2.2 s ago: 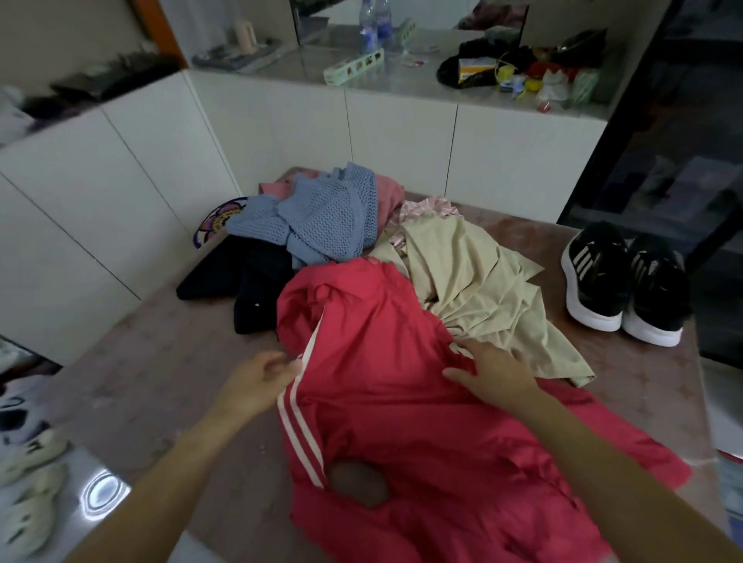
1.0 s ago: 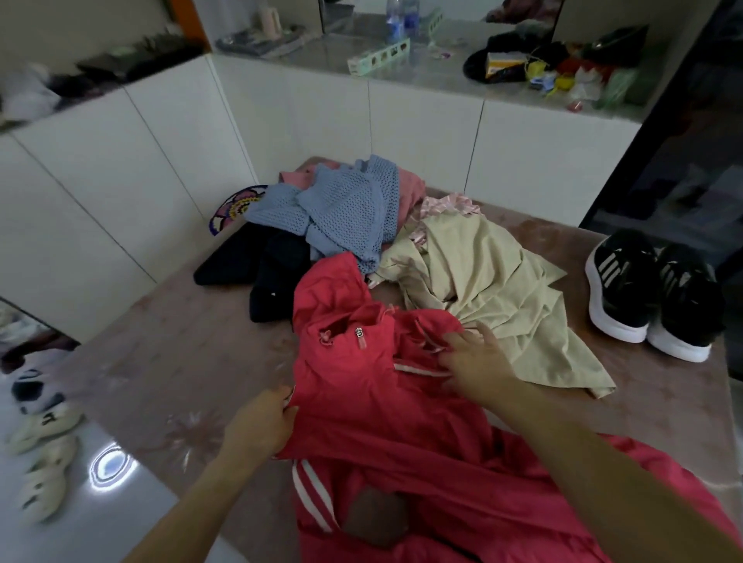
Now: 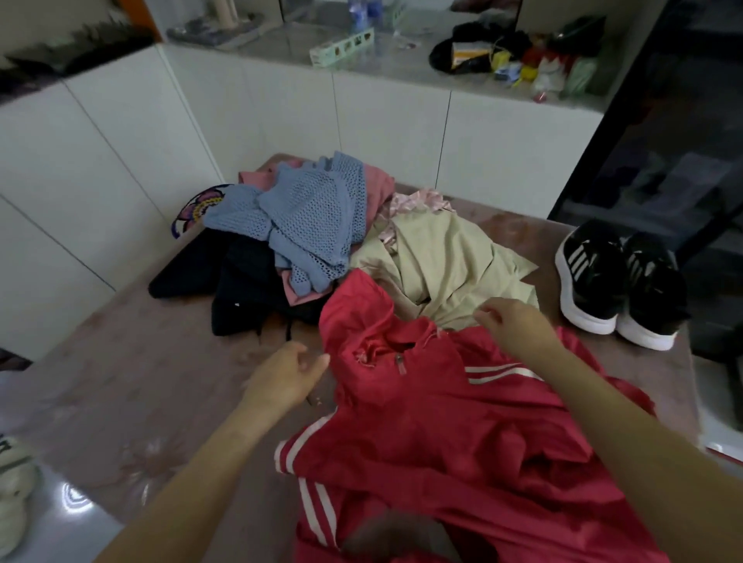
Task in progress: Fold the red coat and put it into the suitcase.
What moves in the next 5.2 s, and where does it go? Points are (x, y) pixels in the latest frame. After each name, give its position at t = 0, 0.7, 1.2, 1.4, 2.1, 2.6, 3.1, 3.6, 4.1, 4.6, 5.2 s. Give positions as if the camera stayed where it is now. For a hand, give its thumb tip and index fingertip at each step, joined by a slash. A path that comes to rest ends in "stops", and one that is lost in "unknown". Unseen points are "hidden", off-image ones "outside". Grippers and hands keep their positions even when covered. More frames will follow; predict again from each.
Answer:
red hooded coat with white stripes: (464, 447) (471, 447) (469, 387) (486, 367) (496, 412) (499, 438) (481, 423) (490, 425) (476, 472) (482, 482) (469, 429)
left hand: (327, 352)/(304, 349) (404, 337)/(400, 344) (350, 209)/(359, 192) (364, 170)/(366, 151) (322, 407)/(323, 396) outside/(400, 478) (200, 383)/(200, 376) (430, 509)/(418, 438) outside (472, 529)/(457, 480) (518, 366)/(530, 318)
right hand: (471, 313)/(477, 319) (397, 363)/(407, 343) (527, 226)/(519, 207) (561, 199)/(555, 177) outside/(496, 555) (448, 543)/(455, 561) (475, 472)/(483, 475) outside outside outside (677, 404)/(660, 386)

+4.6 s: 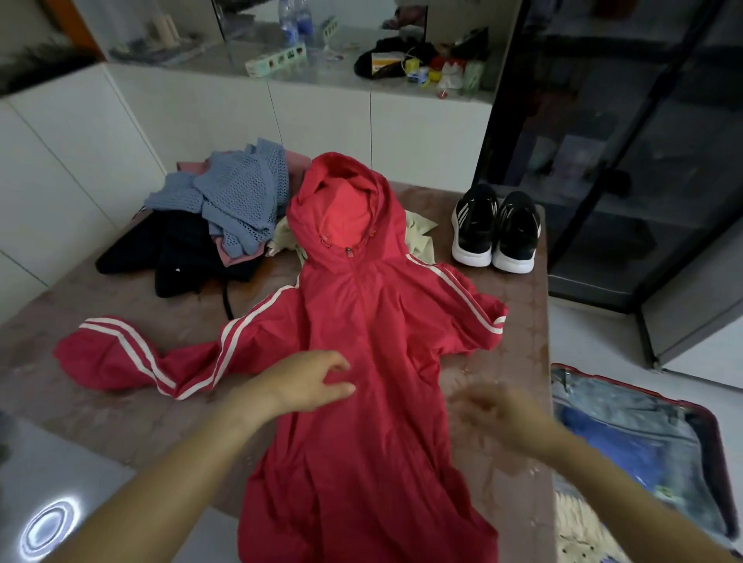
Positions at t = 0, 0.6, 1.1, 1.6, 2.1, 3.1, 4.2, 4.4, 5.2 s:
red hooded coat with white stripes: (366, 360) (366, 336) (385, 324) (371, 331) (384, 319) (374, 317) (379, 331) (388, 334) (389, 338)
left hand: (354, 388)/(350, 365) (402, 285)/(413, 251) (404, 279)/(391, 266) (393, 267)/(378, 253) (452, 257)/(445, 231) (419, 243)/(429, 242) (323, 346)/(319, 343) (326, 348)/(312, 347) (316, 370)/(300, 364)
right hand: (451, 406)/(447, 409) (500, 288)/(497, 283) (517, 258)/(526, 258) (504, 336)/(521, 334) (564, 260)/(558, 261) (449, 280)/(454, 230) (521, 305)/(511, 297) (537, 319)/(529, 307) (488, 401)/(497, 397)

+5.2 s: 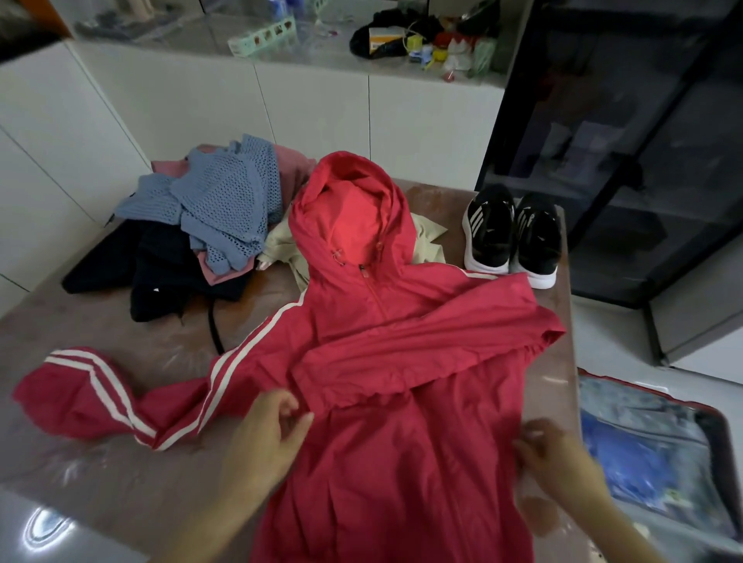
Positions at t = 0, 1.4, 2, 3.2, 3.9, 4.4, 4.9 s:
red hooded coat with white stripes: (401, 377) (425, 437) (426, 433) (401, 410) (387, 362) (374, 353) (372, 363)
left hand: (317, 418)/(298, 411) (320, 550)/(330, 536) (292, 527)/(278, 517) (300, 303)/(291, 286) (262, 268)/(258, 266) (304, 386)/(298, 341) (286, 531)/(254, 481)
right hand: (511, 444)/(521, 437) outside/(573, 534) (629, 524)/(630, 549) (462, 326)/(477, 308) (440, 247)/(444, 243) (425, 331)/(435, 295) (367, 476)/(366, 437)

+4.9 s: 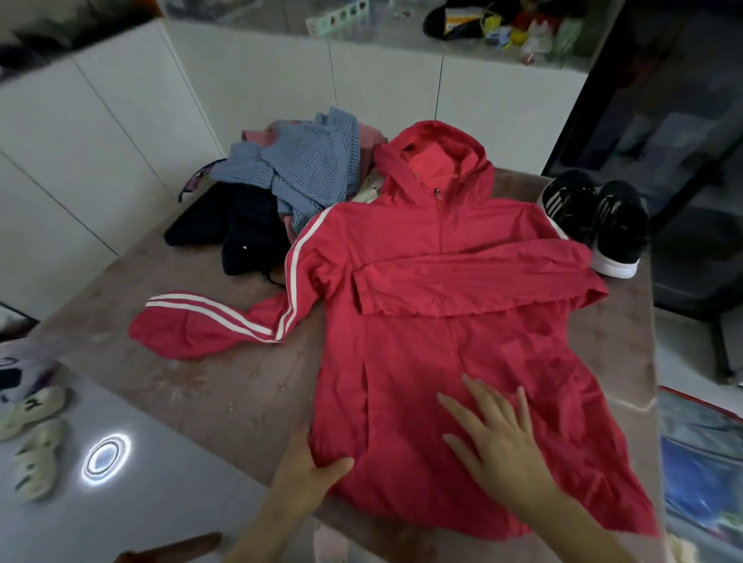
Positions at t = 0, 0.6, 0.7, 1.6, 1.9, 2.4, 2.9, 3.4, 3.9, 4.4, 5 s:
red hooded coat with white stripes: (447, 331) (451, 332) (456, 331) (443, 337) (444, 338) (445, 340) (451, 342) (451, 342) (451, 342) (449, 335) (430, 322)
left hand: (367, 467)/(332, 424) (356, 504)/(340, 497) (343, 496)/(329, 524) (466, 432)/(444, 380) (556, 421)/(557, 379) (516, 356)/(502, 321) (520, 401)/(493, 347) (411, 488)/(394, 430) (271, 364)/(252, 329) (169, 338)/(140, 332) (283, 329)/(299, 303)
right hand: (446, 428)/(442, 395) (344, 342)/(318, 328) (343, 345)/(320, 326) (635, 514)/(624, 494) (611, 536)/(589, 487) (641, 557)/(630, 512) (598, 547)/(625, 457) (506, 546)/(505, 476) (437, 463)/(444, 413) (336, 400)/(348, 366) (288, 347)/(318, 266)

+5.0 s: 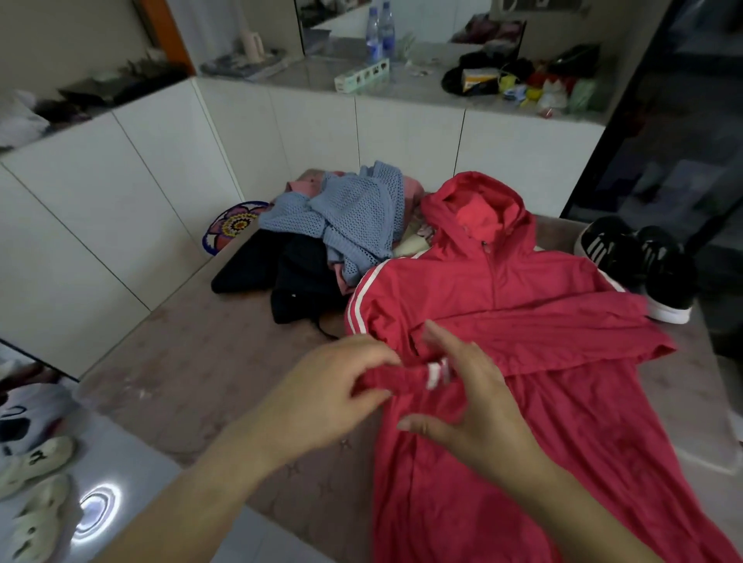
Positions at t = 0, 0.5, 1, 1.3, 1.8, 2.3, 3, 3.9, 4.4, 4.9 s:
red hooded coat with white stripes: (511, 377) (509, 382) (505, 376) (499, 375) (500, 366) (499, 366) (496, 360) (497, 377) (494, 383) (480, 385)
left hand: (390, 396)/(410, 368) (369, 333)/(401, 309) (341, 279)/(334, 286) (335, 278)/(328, 286) (363, 279)/(352, 266) (385, 331)/(368, 310) (391, 372)/(377, 360) (405, 276)/(391, 268) (428, 376)/(429, 370) (383, 470)/(414, 475)
right hand: (398, 416)/(419, 328) (506, 416)/(494, 410) (634, 404)/(564, 370) (587, 370)/(576, 323) (618, 361)/(609, 343) (419, 288)/(416, 274) (428, 258)/(427, 260) (612, 384)/(629, 388) (599, 355)/(610, 361) (587, 334)/(595, 304)

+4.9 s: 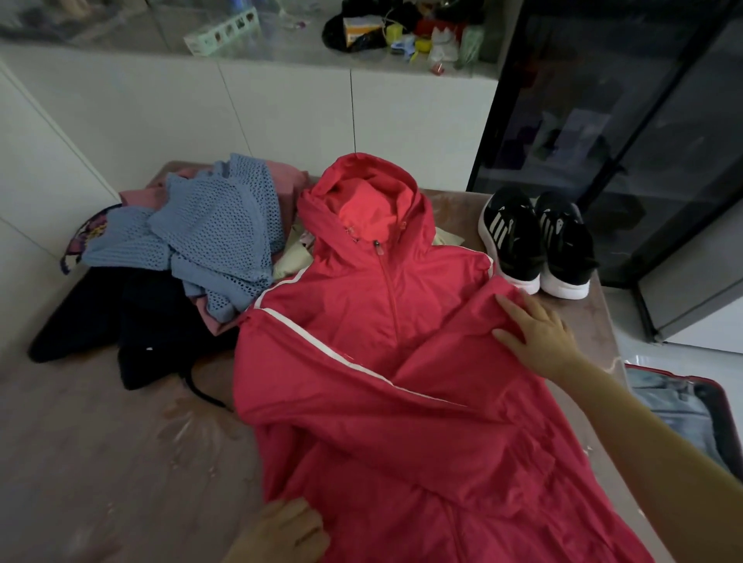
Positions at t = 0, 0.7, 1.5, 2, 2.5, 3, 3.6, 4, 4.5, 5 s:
red hooded coat with white stripes: (401, 395) (399, 392) (393, 381) (405, 405) (405, 405) (405, 405) (391, 341) (391, 331) (399, 345) (403, 371)
left hand: (288, 551)/(325, 545) (471, 272)/(480, 257) (512, 283)/(516, 273) (425, 416)/(425, 369) outside (335, 468)/(311, 428) (301, 189)/(297, 208) (316, 196)/(316, 192) (309, 269)/(325, 236) (348, 333)/(337, 301)
right hand: (496, 331)/(501, 294) (554, 361)/(555, 331) (548, 357)/(540, 324) (520, 406)/(514, 394) (550, 530)/(542, 467) (546, 416)/(540, 377) (452, 181)/(449, 191) (389, 184)/(398, 199) (477, 247)/(469, 236) (478, 288)/(460, 269)

